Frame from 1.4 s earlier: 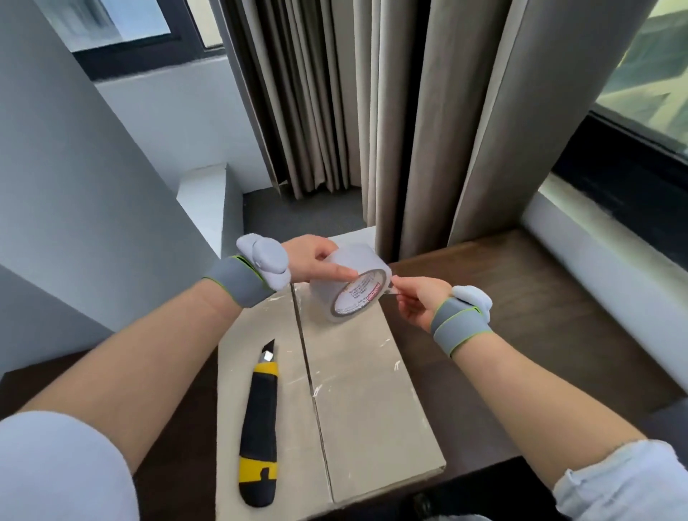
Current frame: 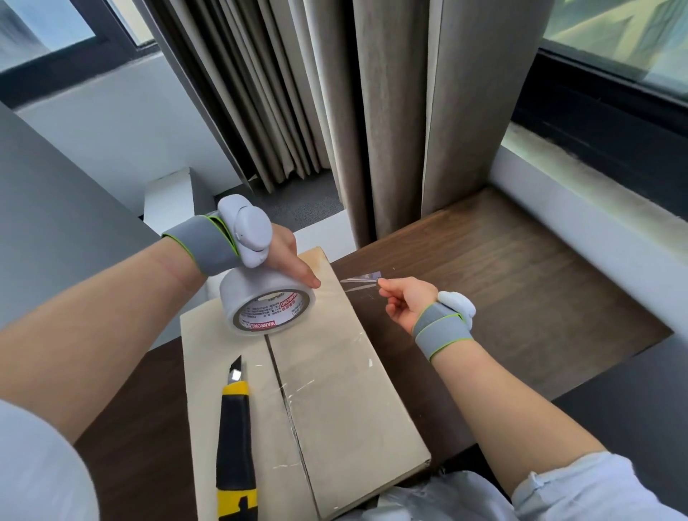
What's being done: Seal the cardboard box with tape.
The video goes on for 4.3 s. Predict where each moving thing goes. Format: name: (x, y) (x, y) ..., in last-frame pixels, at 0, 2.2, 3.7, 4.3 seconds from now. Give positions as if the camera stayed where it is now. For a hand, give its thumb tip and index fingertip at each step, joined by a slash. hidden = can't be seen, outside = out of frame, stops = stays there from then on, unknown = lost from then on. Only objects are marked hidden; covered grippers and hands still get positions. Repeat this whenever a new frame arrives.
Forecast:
roll of clear packing tape: (267, 300) (251, 318) (144, 452) (153, 462)
black and yellow utility knife: (235, 446) (272, 435) (272, 449) (272, 449)
left hand: (318, 284)/(282, 284) (285, 258)/(253, 275) (201, 377)/(179, 383) (194, 373)/(165, 418)
right hand: (376, 285)/(381, 286) (300, 388)/(309, 385) (270, 354)/(301, 283) (254, 301)/(274, 274)

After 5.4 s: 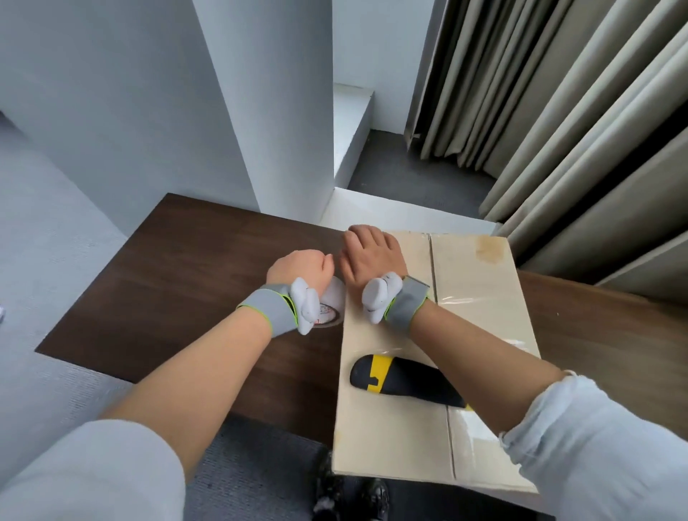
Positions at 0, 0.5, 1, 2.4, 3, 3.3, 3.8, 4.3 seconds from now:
roll of clear packing tape: (326, 304) hidden hidden (283, 318) (280, 318) (275, 324) (260, 329) (249, 318)
black and yellow utility knife: (414, 380) (414, 380) (414, 380) (314, 324) (299, 320) (300, 309) (384, 337) (384, 337)
left hand: (327, 250)/(318, 274) (333, 259)/(325, 280) (330, 267)/(327, 287) (325, 295)/(313, 292) (313, 284)/(306, 288) (311, 290)/(300, 294) (297, 297)/(286, 300) (288, 285)/(281, 288)
right hand: (345, 252)/(352, 258) (469, 227)/(478, 222) (463, 263)/(470, 247) (294, 332)/(315, 325) (281, 319)/(302, 318) (287, 310)/(308, 305) (308, 305)/(350, 281) (318, 307)/(333, 285)

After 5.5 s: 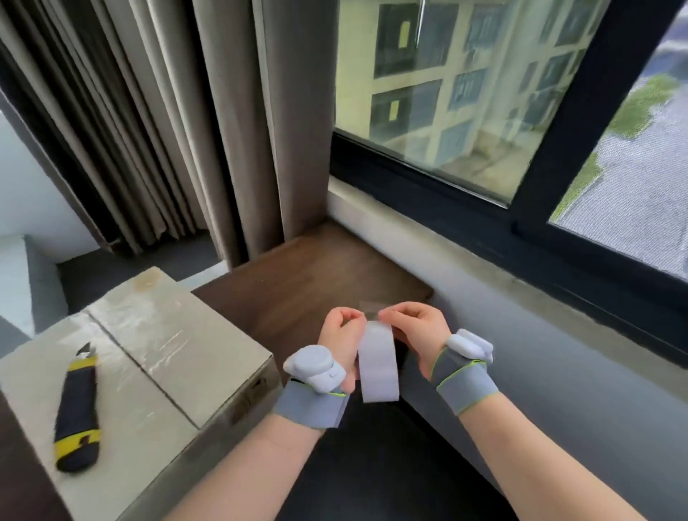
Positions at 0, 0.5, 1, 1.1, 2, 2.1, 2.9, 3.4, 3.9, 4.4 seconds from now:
roll of clear packing tape: (377, 361) (410, 385) (411, 363) (407, 363) (398, 360) stops
black and yellow utility knife: (79, 408) (79, 408) (79, 408) (79, 408) (79, 408) (79, 408) (79, 408) (89, 383) (296, 267) (378, 299)
left hand: (362, 321)/(363, 317) (388, 347)/(390, 350) (379, 331)/(387, 331) (381, 332)/(390, 331) (383, 333)/(387, 346) (382, 346)/(385, 352) (230, 287)/(238, 292) (51, 365)/(60, 384) (281, 253)/(282, 259) (344, 285)/(347, 293)
right hand: (375, 317)/(378, 318) (399, 331)/(397, 333) (386, 328)/(396, 332) (384, 329)/(394, 334) (376, 302)/(383, 316) (365, 307)/(372, 318) (194, 259)/(199, 267) (75, 391)/(97, 395) (287, 281)/(303, 273) (378, 306)/(385, 298)

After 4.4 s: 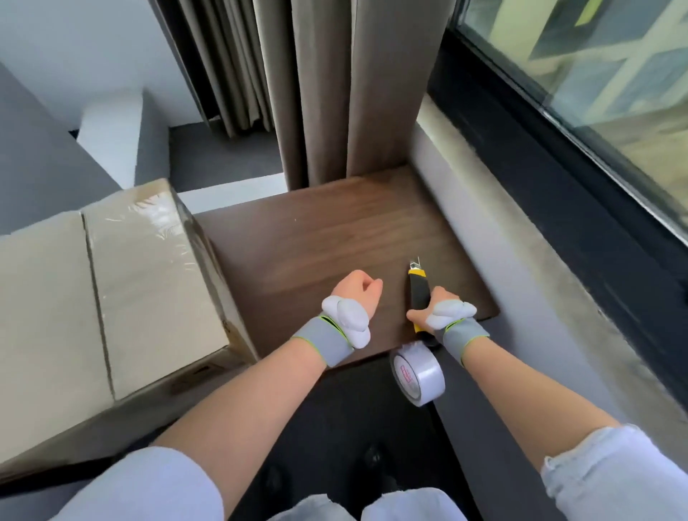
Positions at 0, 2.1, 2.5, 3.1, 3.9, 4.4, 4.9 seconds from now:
cardboard box: (107, 317) (84, 313) outside outside outside outside outside
right hand: (413, 314)/(430, 305) (36, 252)/(113, 220) outside outside outside outside outside

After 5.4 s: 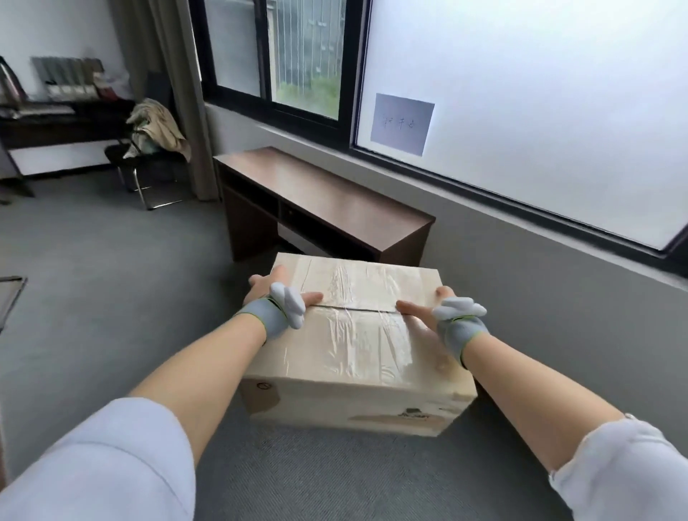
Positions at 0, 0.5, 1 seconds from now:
cardboard box: (357, 338) (338, 204) (345, 171)
left hand: (320, 293)/(294, 275) (321, 178)/(301, 166) (338, 151)/(332, 147)
right hand: (401, 298)/(432, 287) (363, 180)/(391, 186) (364, 155)/(390, 165)

